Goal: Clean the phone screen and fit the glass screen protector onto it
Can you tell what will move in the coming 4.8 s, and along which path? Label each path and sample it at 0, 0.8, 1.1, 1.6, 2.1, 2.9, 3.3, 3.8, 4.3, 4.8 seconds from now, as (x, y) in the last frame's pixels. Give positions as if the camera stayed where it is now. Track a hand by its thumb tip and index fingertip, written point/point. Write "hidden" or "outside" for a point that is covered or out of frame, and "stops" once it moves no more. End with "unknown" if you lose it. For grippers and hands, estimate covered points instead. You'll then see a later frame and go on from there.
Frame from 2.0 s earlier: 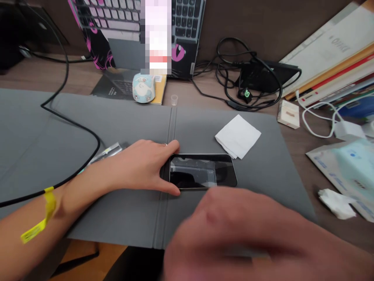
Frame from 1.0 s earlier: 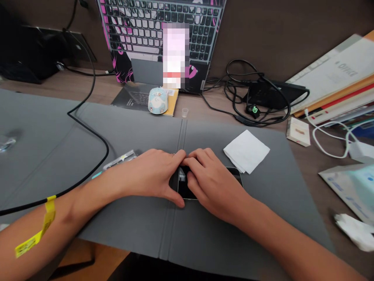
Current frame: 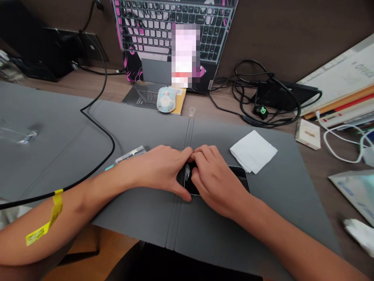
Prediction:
glass screen protector: hidden hidden hidden hidden hidden (217, 179) (219, 178) (220, 172) (217, 156) (215, 154)
left hand: (191, 199)/(184, 167) (190, 197)/(184, 167) (190, 197)/(184, 167) (189, 200)/(183, 168) (191, 200)/(182, 169) (193, 203)/(185, 170) (195, 203)/(182, 174) (198, 172)/(181, 173) (192, 150)/(177, 161) (191, 143)/(177, 150)
right hand: (195, 168)/(190, 171) (195, 167)/(191, 169) (195, 167)/(190, 169) (194, 168)/(190, 169) (193, 167)/(190, 169) (230, 159)/(223, 167) (234, 161)/(232, 173) (254, 147)/(233, 160) (252, 139)/(236, 151) (246, 143)/(236, 145)

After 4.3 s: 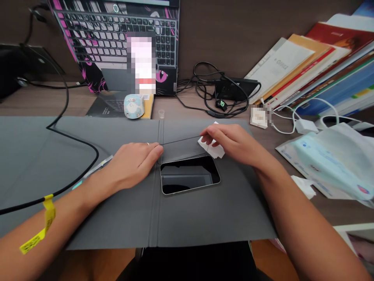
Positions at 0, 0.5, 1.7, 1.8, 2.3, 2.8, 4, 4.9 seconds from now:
folded white tissue: (213, 144) (213, 144) (214, 177) (216, 176) (174, 174) (212, 175) (178, 174) (215, 176)
left hand: (161, 147)/(151, 161) (159, 141)/(149, 150) (172, 176)/(171, 163) (166, 169)/(170, 163) (157, 158)/(163, 160) (158, 158)/(162, 162) (161, 154)/(163, 158) (169, 167)/(163, 162)
right hand: (206, 127)/(200, 140) (206, 132)/(201, 136) (222, 165)/(211, 158) (218, 176)/(208, 156) (150, 229)/(165, 171) (191, 208)/(199, 166) (148, 240)/(170, 169) (195, 208)/(203, 165)

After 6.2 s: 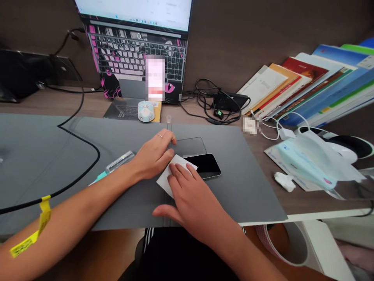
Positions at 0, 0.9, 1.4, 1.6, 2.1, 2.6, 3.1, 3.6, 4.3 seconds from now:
folded white tissue: (175, 174) (195, 193) (217, 187) (218, 182) (207, 165) (181, 166) (178, 181) (180, 191) (212, 187)
left hand: (170, 149)/(174, 146) (173, 155)/(177, 148) (173, 155)/(177, 151) (173, 155)/(178, 151) (173, 154)/(178, 151) (173, 153)/(177, 152) (172, 156)/(177, 154) (171, 156)/(176, 158) (171, 157)/(176, 160)
right hand: (149, 212)/(168, 180) (179, 224)/(190, 191) (207, 207)/(208, 180) (207, 200)/(208, 175) (183, 188)/(195, 166) (147, 205)/(168, 176) (154, 220)/(169, 187) (156, 234)/(171, 194) (205, 208)/(207, 177)

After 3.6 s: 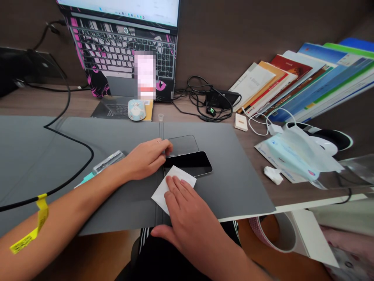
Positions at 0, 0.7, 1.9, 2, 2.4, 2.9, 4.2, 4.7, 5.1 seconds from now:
folded white tissue: (173, 189) (204, 184) (201, 161) (195, 161) (171, 164) (169, 180) (205, 166) (188, 163) (170, 165)
left hand: (163, 154)/(168, 156) (163, 155)/(169, 158) (159, 143)/(163, 149) (160, 144)/(164, 150) (158, 142)/(162, 148) (159, 144)/(162, 151) (166, 148)/(170, 148) (165, 145)/(169, 146) (166, 148)/(170, 148)
right hand: (149, 234)/(164, 193) (197, 205)/(199, 174) (182, 178)/(189, 158) (174, 182)/(184, 160) (145, 197)/(161, 167) (151, 219)/(161, 190) (197, 178)/(198, 161) (166, 197)/(178, 164) (146, 202)/(160, 171)

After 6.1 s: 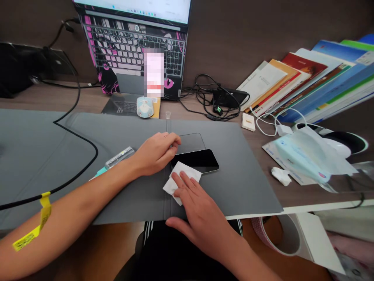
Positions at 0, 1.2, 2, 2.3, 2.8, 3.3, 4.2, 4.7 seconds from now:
folded white tissue: (182, 181) (205, 158) (179, 164) (181, 176) (200, 182) (218, 170) (181, 162) (181, 173)
right hand: (167, 221)/(172, 195) (187, 175)/(194, 151) (154, 194)/(168, 169) (161, 209)/(172, 182) (188, 206)/(191, 177) (207, 182)/(209, 162) (161, 191)/(171, 164) (165, 206)/(171, 184)

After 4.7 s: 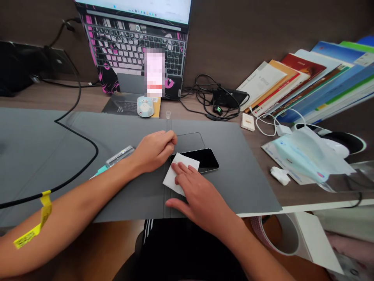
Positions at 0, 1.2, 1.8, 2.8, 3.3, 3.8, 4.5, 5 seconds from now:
folded white tissue: (181, 173) (215, 162) (191, 159) (182, 174) (217, 170) (232, 155) (221, 163) (198, 164)
left hand: (171, 143)/(173, 148) (172, 147)/(173, 150) (173, 143)/(174, 148) (179, 151)/(179, 155) (183, 154)/(183, 155) (190, 184)/(194, 156) (188, 176)/(190, 158) (188, 180)/(187, 160)
right hand: (165, 204)/(171, 183) (206, 173)/(209, 155) (169, 188)/(180, 153) (187, 189)/(173, 180) (217, 179)/(205, 166) (236, 163)/(229, 159) (221, 171)/(210, 159) (185, 181)/(184, 161)

